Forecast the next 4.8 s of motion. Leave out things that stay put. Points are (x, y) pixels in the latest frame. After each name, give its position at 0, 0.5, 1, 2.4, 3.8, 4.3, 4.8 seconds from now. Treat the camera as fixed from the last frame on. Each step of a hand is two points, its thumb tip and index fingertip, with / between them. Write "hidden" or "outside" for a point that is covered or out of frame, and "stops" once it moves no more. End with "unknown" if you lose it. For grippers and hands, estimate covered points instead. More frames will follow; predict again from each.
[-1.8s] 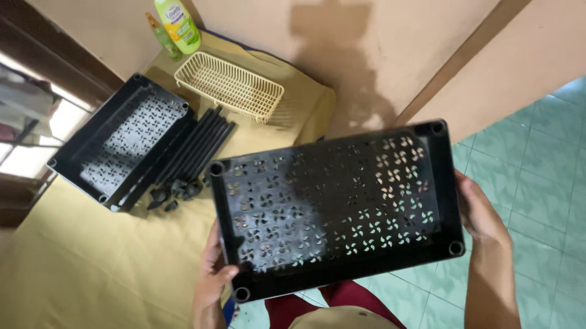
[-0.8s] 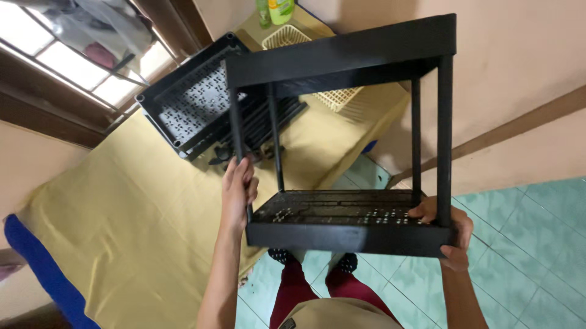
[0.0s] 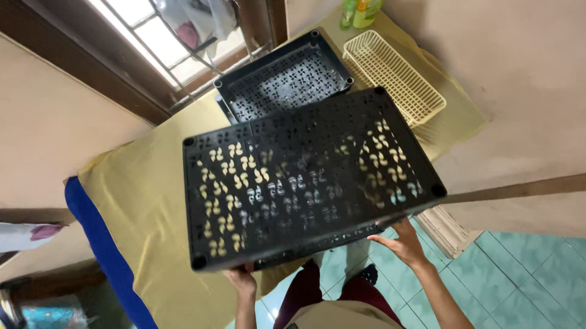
black two-tier plastic rack: (307, 178) (315, 215) (311, 211) (304, 216) (306, 216) (310, 214) (258, 219)
black caster wheel: hidden hidden hidden (417, 106) (403, 114) (406, 111) (366, 124)
left hand: (228, 271)/(239, 259) (222, 271)/(231, 255) (224, 289)/(224, 264) (172, 272)/(192, 215) (197, 237)/(209, 193) (202, 247)/(208, 198) (146, 246)/(155, 210)
right hand: (370, 241)/(378, 224) (388, 212)/(394, 197) (363, 178)/(366, 168) (411, 125)/(421, 90) (399, 120)/(400, 99) (427, 120)/(424, 84) (365, 186)/(369, 147)

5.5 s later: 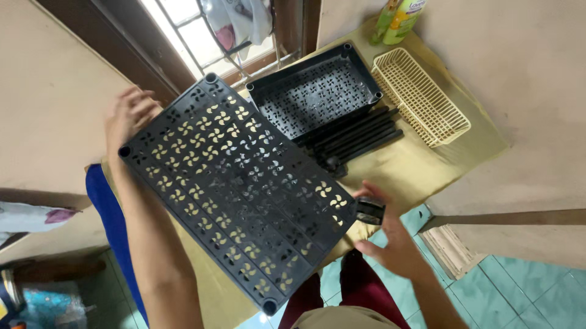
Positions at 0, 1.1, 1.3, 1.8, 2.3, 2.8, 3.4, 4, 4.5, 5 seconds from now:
black two-tier plastic rack: (240, 190) (214, 194) (207, 197) (214, 189) (217, 185) (197, 222) (202, 211) (220, 210) stops
black caster wheel: (370, 211) (348, 225) (340, 229) (338, 209) (337, 183) (292, 122) (275, 99) (279, 90) stops
black caster wheel: hidden hidden hidden hidden hidden (325, 170) (325, 170) (347, 168) (362, 163) (345, 182)
left hand: (125, 91)/(135, 86) (318, 246)/(319, 233) (312, 245)/(314, 233) outside/(306, 311) (229, 282)/(222, 256) (295, 265)/(285, 258) (307, 234)/(292, 229) (326, 220)/(311, 213) (327, 218)/(313, 212) (330, 216)/(314, 205)
right hand: (352, 242)/(359, 197) (331, 232)/(325, 216) (324, 233)/(320, 217) (326, 230)/(321, 174) (329, 185)/(307, 170) (294, 132)/(277, 138) (328, 179)/(335, 160) (344, 173)/(343, 161) (373, 176)/(355, 149) (348, 199)/(336, 167)

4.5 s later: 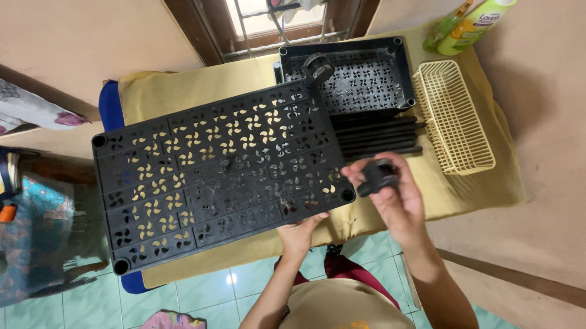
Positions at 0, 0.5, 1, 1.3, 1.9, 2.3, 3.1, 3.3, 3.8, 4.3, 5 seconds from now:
black two-tier plastic rack: (223, 174) (222, 173) (223, 176) (218, 182) (215, 175) (217, 174) (215, 175) (211, 172) (219, 162) (216, 173) (225, 162)
black caster wheel: (378, 176) (354, 189) (343, 187) (344, 190) (349, 200) (351, 207) (340, 193) (330, 202) (335, 201) (327, 204) (343, 193)
left hand: (325, 214)/(313, 204) (328, 214)/(316, 198) (342, 212)/(332, 194) (339, 216)/(328, 197) (337, 212)/(327, 197) (337, 210)/(330, 197) (331, 212)/(323, 198) (329, 208)/(321, 193) (332, 202)/(324, 188) (327, 213)/(314, 195) (105, 327)/(140, 312)
right hand: (385, 193)/(376, 160) (351, 206)/(351, 171) (341, 208)/(330, 187) (333, 209)/(330, 186) (342, 221)/(311, 201) (342, 218)/(337, 193) (330, 201)/(333, 193) (324, 205)/(333, 188) (327, 227)/(335, 186) (316, 208)/(322, 199) (359, 202)/(347, 165)

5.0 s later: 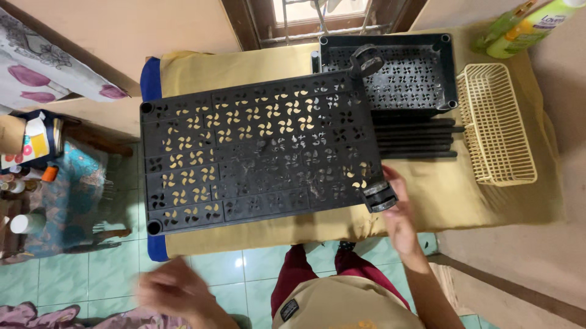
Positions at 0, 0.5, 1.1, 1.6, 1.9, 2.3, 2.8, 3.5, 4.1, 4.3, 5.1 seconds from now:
black two-tier plastic rack: (262, 151) (268, 152) (209, 144) (286, 137) (282, 137) (266, 131) (264, 131) (270, 135) (269, 138) (270, 136) (264, 134)
black caster wheel: (366, 60) (366, 49) outside (180, 30) (175, 31) (165, 26) (164, 25) (170, 32) (170, 32) (173, 30) (164, 29)
black caster wheel: (379, 196) (404, 171) (312, 13) outside outside outside outside outside outside outside hidden
black caster wheel: hidden hidden (348, 161) (348, 154) (348, 151) (348, 146) (362, 163) (381, 206) (368, 204) (372, 198) (372, 217)
left hand: (134, 293)/(167, 285) (145, 202)/(163, 183) (214, 244)/(188, 236) (321, 228)/(316, 224) (321, 232)/(312, 222) (308, 227)/(299, 217) (310, 223)/(302, 210) (347, 220)/(341, 203) (348, 222)/(342, 208) (350, 223)/(342, 208) (346, 220)/(340, 207)
right hand: (395, 208)/(383, 168) (391, 200)/(382, 160) (303, 61)/(302, 40) (313, 24)/(306, 14) (314, 26)/(304, 23) (345, 152)/(345, 141) (360, 161)/(354, 153) (361, 209)/(362, 186) (350, 216)/(357, 202) (352, 211)/(362, 201) (357, 223)/(369, 198)

